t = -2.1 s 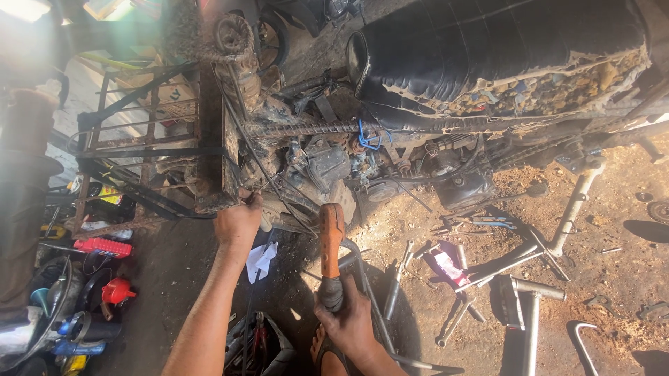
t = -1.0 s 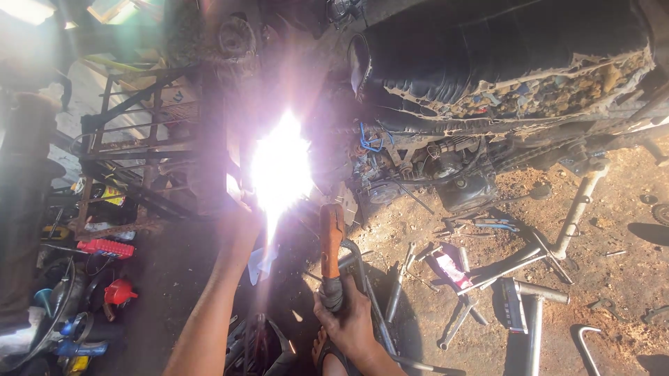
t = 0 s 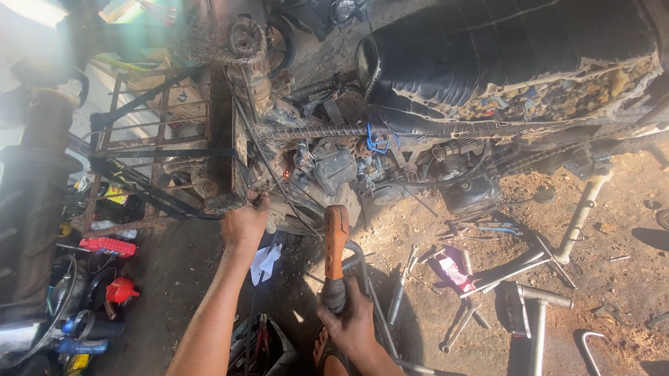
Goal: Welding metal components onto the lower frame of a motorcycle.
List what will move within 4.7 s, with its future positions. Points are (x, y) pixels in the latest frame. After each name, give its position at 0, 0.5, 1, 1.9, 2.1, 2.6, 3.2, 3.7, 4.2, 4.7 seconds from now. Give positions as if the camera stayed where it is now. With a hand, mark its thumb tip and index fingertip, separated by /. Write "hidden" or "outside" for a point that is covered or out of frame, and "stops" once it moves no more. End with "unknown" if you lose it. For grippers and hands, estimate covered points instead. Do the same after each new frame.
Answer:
left hand: (268, 198)/(259, 199) (269, 198)/(260, 198) (269, 200)/(261, 200) (268, 189)/(249, 192) (264, 192)/(238, 182) (266, 197)/(253, 205) (267, 203)/(258, 204) (266, 197)/(256, 199) (259, 204)/(243, 212) (267, 199)/(255, 202)

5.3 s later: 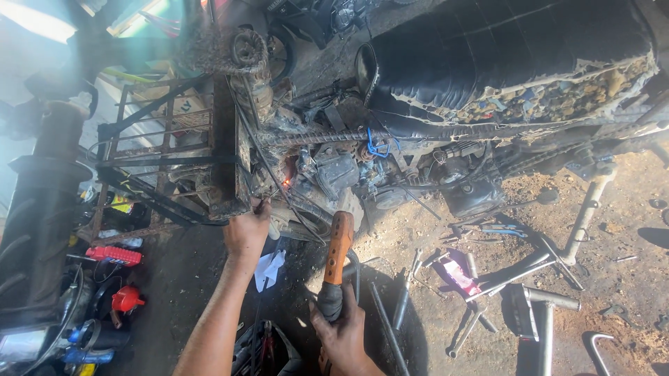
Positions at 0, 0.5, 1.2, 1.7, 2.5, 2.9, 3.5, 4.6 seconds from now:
left hand: (270, 203)/(262, 206) (265, 198)/(251, 200) (268, 201)/(260, 201) (268, 203)/(261, 203) (264, 200)/(253, 198) (267, 203)/(256, 202) (267, 204)/(259, 204) (263, 201)/(245, 194)

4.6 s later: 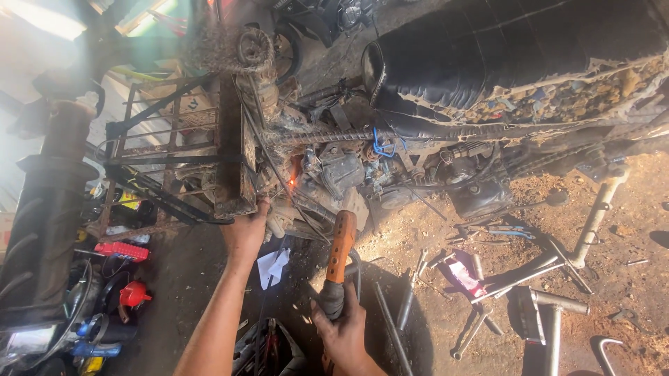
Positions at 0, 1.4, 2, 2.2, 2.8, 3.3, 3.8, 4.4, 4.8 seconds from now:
orange welding electrode holder: (339, 258) (351, 254) (358, 239) (357, 235) (358, 235) (350, 239) (345, 239) (341, 239) (340, 238)
motorcycle steering assembly with handlebar and rusty front rack: (194, 149) (212, 143) (211, 144) (211, 138) (212, 147) (214, 148) (208, 149) stops
left hand: (267, 200)/(248, 193) (263, 207)/(254, 209) (258, 201)/(256, 202) (263, 196)/(260, 200) (267, 195)/(263, 199) (273, 197)/(267, 200) (273, 197)/(273, 211) stops
right hand: (315, 304)/(328, 286) (333, 304)/(345, 280) (349, 295)/(356, 272) (344, 293)/(354, 273) (344, 288)/(356, 263) (332, 289)/(346, 271) (331, 290)/(341, 270) (328, 289)/(337, 269) (324, 286)/(333, 269)

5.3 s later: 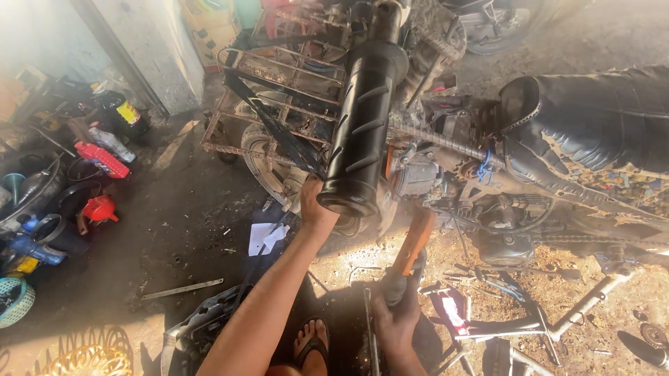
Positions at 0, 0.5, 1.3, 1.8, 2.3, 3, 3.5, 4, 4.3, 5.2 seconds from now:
orange welding electrode holder: (410, 251) (405, 252) (408, 250) (403, 248) (411, 250) (410, 256) (440, 266) (409, 260) (402, 248) (400, 244)
motorcycle steering assembly with handlebar and rusty front rack: (310, 109) (313, 113) (312, 110) (313, 111) (314, 112) (302, 114) (290, 111) (281, 110) (304, 108) (315, 105)
left hand: (344, 186)/(338, 189) (348, 187)/(340, 194) (344, 187)/(337, 188) (341, 183)/(336, 185) (344, 184)/(338, 185) (339, 187)/(334, 181) (333, 180)/(321, 182) (328, 177)/(317, 180) (332, 178)/(324, 175) (330, 181)/(325, 180)
right hand: (378, 294)/(395, 271) (374, 292)/(386, 279) (374, 291)/(389, 274) (372, 290)/(385, 275) (379, 290)/(395, 266) (384, 300)/(393, 277) (398, 303)/(422, 280) (380, 304)/(397, 286) (376, 295)/(394, 277) (379, 293)/(395, 274)

